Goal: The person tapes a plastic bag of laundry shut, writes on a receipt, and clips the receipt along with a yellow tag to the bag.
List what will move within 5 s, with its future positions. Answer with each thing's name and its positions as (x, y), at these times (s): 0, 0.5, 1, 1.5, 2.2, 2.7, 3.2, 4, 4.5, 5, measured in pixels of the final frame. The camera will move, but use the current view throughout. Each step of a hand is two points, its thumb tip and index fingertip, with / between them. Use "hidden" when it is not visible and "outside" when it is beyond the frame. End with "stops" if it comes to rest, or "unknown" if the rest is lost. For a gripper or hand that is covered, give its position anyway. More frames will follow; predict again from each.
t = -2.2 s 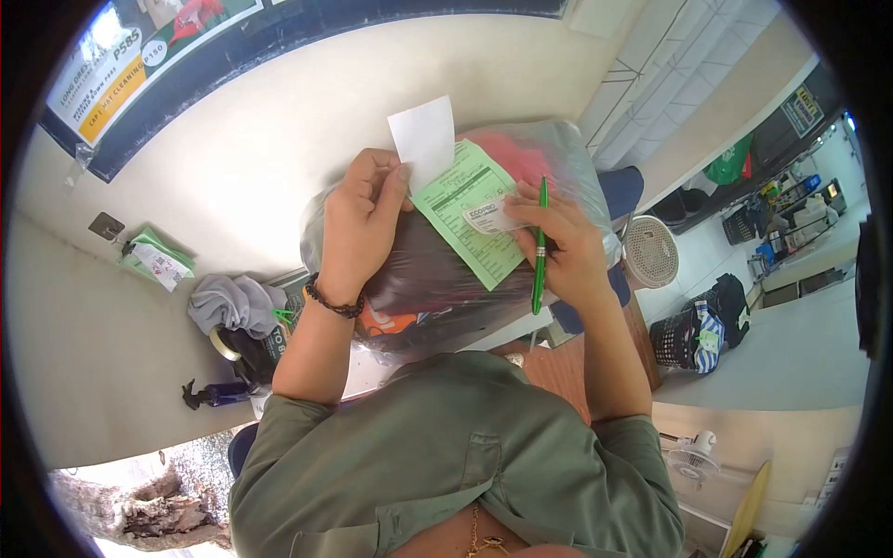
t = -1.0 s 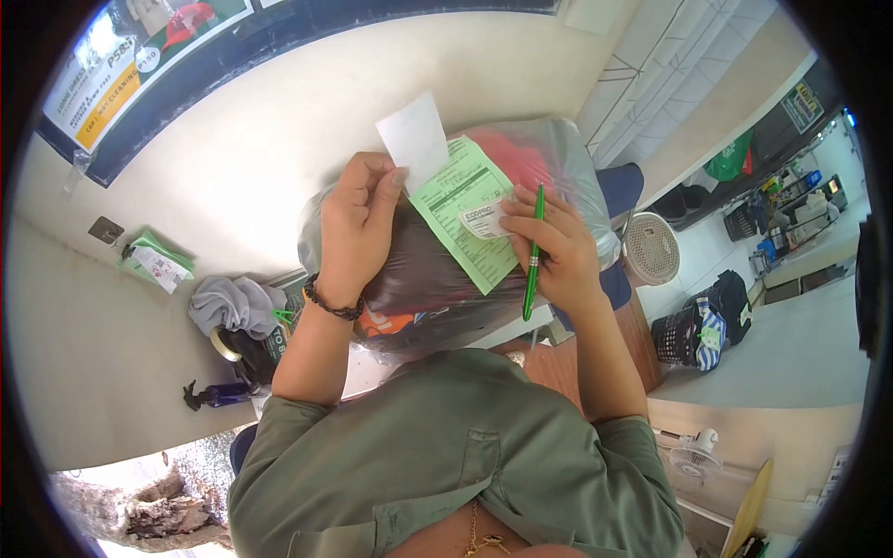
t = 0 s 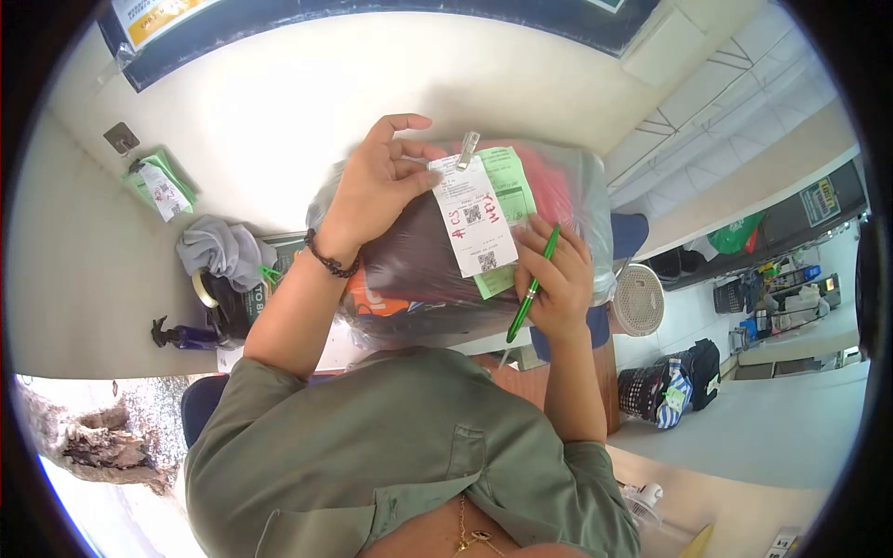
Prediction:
green metallic pen: (533, 285) (532, 283) (533, 284) (536, 285) (544, 258) (556, 175) (542, 180) (533, 182) (542, 177) (546, 178)
left hand: (434, 176)/(426, 124) (433, 178)/(427, 126) (434, 178)/(428, 126) (435, 177)/(429, 126) (471, 286)/(477, 245) (485, 302)/(486, 245) stops
right hand: (518, 266)/(518, 249) (518, 266)/(516, 247) (518, 267)/(516, 248) (523, 267)/(521, 250) (531, 236)/(515, 211) (494, 187)/(511, 200) (491, 191)/(509, 202) (492, 197)/(509, 204) (498, 190)/(511, 199) (503, 191)/(516, 195)

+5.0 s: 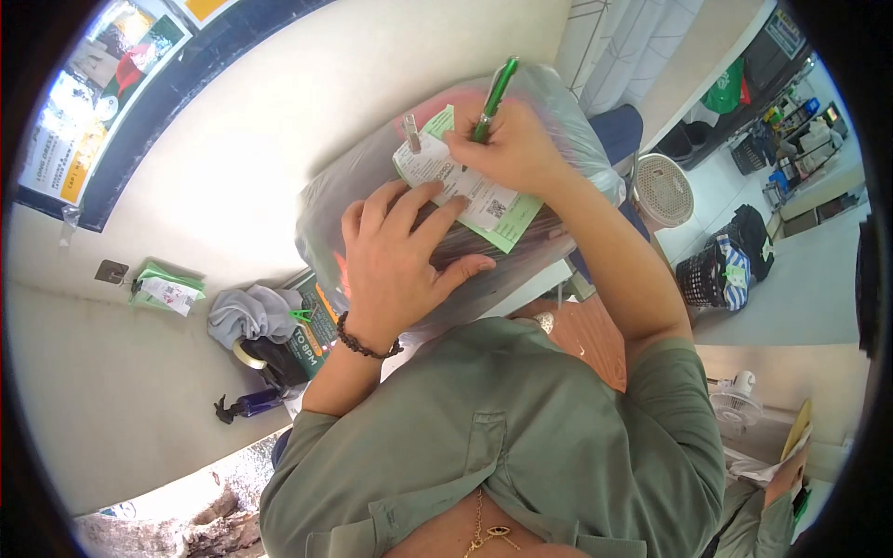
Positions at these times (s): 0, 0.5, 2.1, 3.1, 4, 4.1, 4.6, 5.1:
green metallic pen: (488, 109) (479, 117) (487, 108) (491, 107) (506, 96) (519, 90) (574, 108) (506, 118)
right hand: (452, 143)/(468, 140) (447, 148)/(464, 146) (454, 139)/(469, 137) (456, 140)/(472, 139) (459, 120)/(475, 127) (465, 104)/(481, 119) (497, 103)/(516, 108) (454, 139)/(480, 145)

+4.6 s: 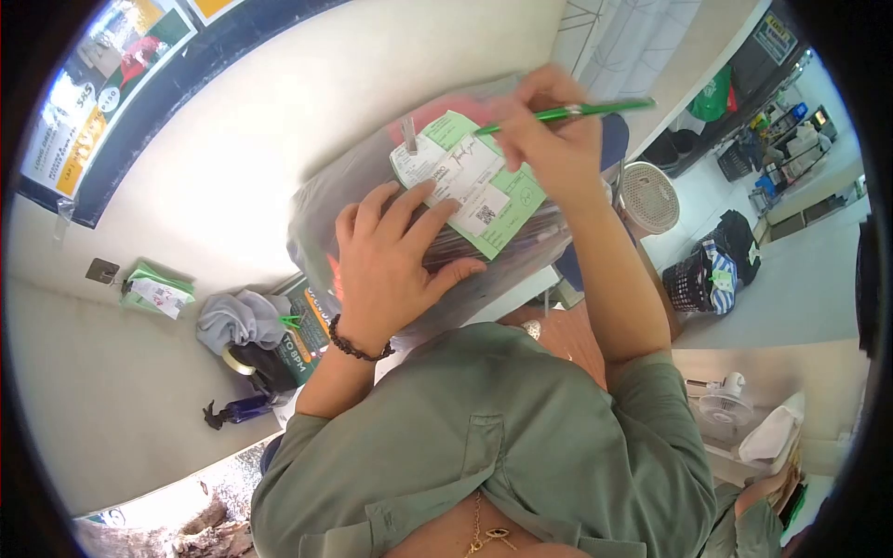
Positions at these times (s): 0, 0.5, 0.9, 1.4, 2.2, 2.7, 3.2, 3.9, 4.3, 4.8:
green metallic pen: (564, 113) (497, 124) (494, 126) (516, 117) (496, 132) (494, 135) (490, 135) (494, 131) (527, 112) (505, 103)
right hand: (491, 108)/(508, 114) (447, 144)/(472, 150) (445, 148)/(466, 150) (450, 138)/(480, 144) (445, 157)/(468, 163) (444, 159)/(469, 165) (444, 160)/(467, 163) (448, 153)/(471, 158) (461, 125)/(476, 134) (440, 128)/(461, 131)

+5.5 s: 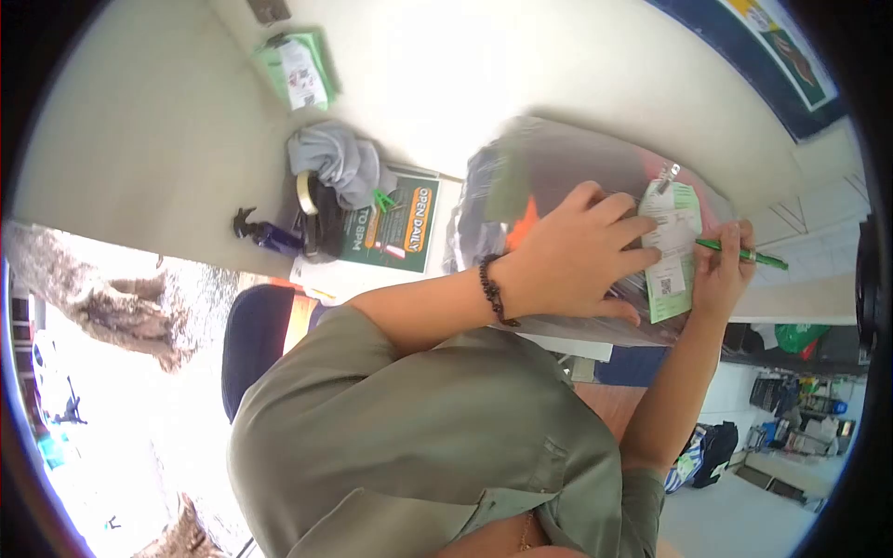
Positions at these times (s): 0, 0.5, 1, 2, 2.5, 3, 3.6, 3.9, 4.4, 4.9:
green metallic pen: (741, 252) (768, 319) (604, 427) (581, 520) (543, 530) outside outside outside outside outside
left hand: (630, 316)/(656, 259) (630, 309)/(669, 252) (642, 319)/(673, 233) (579, 522)/(586, 523) (541, 531)/(545, 528) outside/(510, 557) outside outside outside outside
right hand: (729, 221)/(727, 236) (778, 294)/(771, 280) (612, 412)/(603, 410) (567, 528)/(580, 522) (531, 533)/(540, 534) outside outside outside outside outside

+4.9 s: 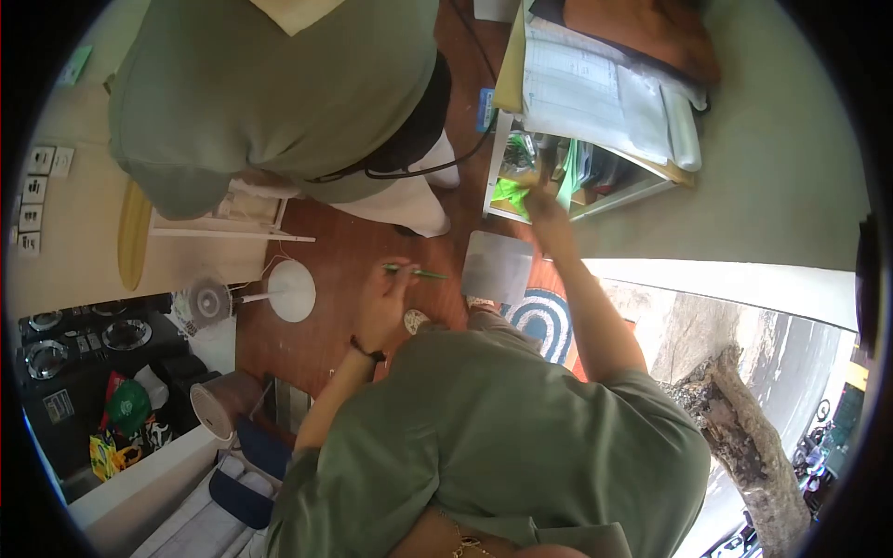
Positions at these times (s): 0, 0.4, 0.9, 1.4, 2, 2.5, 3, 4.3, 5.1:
mint green pen: hidden hidden hidden hidden (276, 544) outside outside outside outside
left hand: (406, 271)/(405, 263) (506, 274)/(488, 225) (392, 340)/(376, 322) (330, 431)/(321, 418) outside outside outside outside unknown
right hand: (525, 206)/(522, 191) (507, 228)/(502, 215) (508, 172)/(514, 147) (368, 295)/(366, 282) (245, 539)/(259, 543) outside outside outside outside

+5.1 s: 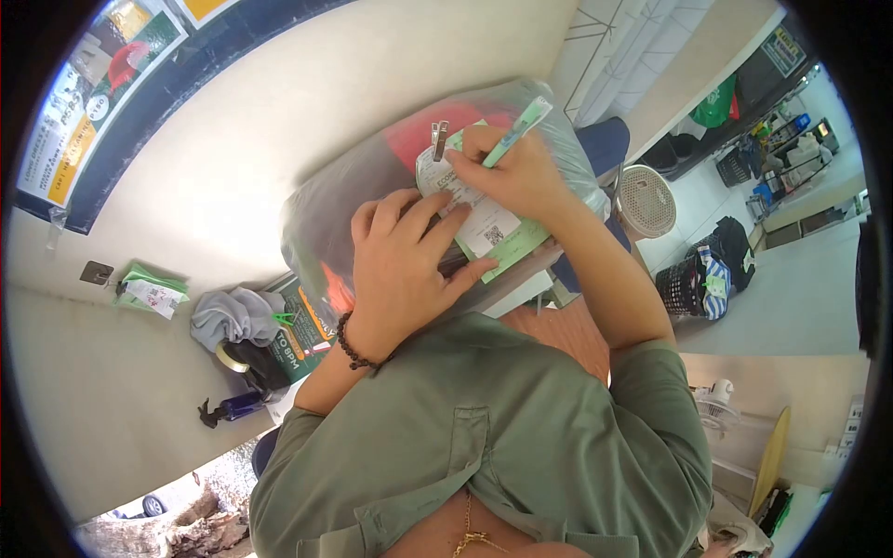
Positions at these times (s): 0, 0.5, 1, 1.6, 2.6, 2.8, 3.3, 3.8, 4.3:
mint green pen: (509, 141) (508, 137) (504, 140) (522, 137) (509, 142) (527, 133) (512, 140) (526, 126) (535, 128)
right hand: (455, 160)/(476, 162) (454, 158)/(481, 164) (455, 160)/(482, 163) (459, 153)/(487, 158) (459, 161)/(485, 165) (468, 149)/(489, 154) (462, 158)/(487, 161) (467, 145)/(489, 152) (465, 144)/(497, 154)

